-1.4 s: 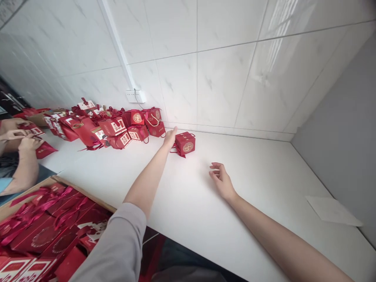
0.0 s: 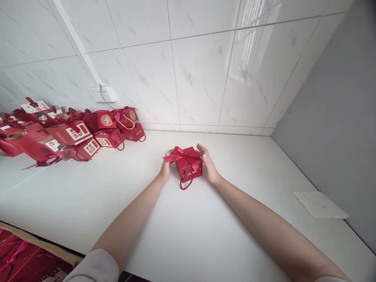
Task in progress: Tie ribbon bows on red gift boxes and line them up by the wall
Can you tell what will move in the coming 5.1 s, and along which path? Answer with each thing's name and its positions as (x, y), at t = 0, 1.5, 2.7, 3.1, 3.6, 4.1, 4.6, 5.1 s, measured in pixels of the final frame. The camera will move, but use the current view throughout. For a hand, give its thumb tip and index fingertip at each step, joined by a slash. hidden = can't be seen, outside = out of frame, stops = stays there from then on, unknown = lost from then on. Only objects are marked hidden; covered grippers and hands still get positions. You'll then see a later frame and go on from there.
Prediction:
red gift box with red cord handles: (188, 164) (189, 173) (198, 185) (196, 187) (194, 187) (189, 173) (189, 162) (185, 158)
left hand: (167, 151)/(180, 152) (181, 156)/(187, 159) (189, 176)/(184, 182) (190, 170)/(177, 182) (185, 171)/(181, 174) (184, 180)/(173, 147) (187, 178)/(180, 152) (186, 174)/(175, 153)
right hand: (204, 153)/(197, 145) (198, 156)/(188, 156) (201, 171)/(206, 175) (203, 174)/(209, 179) (204, 175)/(204, 176) (203, 192)/(188, 165) (195, 176)/(190, 163) (196, 174)/(192, 163)

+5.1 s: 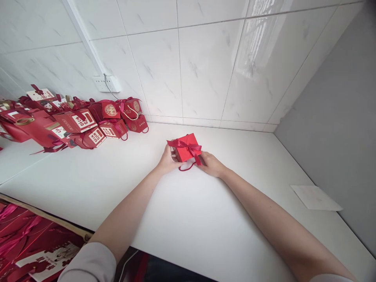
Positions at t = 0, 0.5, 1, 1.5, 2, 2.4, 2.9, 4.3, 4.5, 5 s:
left hand: (187, 164)/(177, 144) (183, 155)/(182, 147) (181, 153)/(185, 146) stops
right hand: (197, 164)/(193, 154) (194, 168)/(193, 149) (197, 157)/(194, 145) stops

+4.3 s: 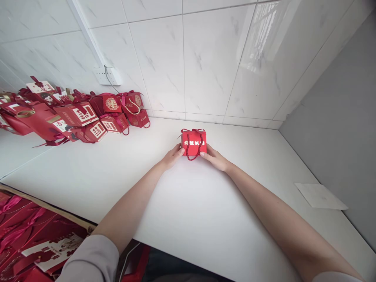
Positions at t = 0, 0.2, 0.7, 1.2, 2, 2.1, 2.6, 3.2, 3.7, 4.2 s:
right hand: (201, 152)/(197, 142) (200, 152)/(197, 142) (201, 153)/(197, 142) (196, 152)/(204, 133) (201, 153)/(198, 145) stops

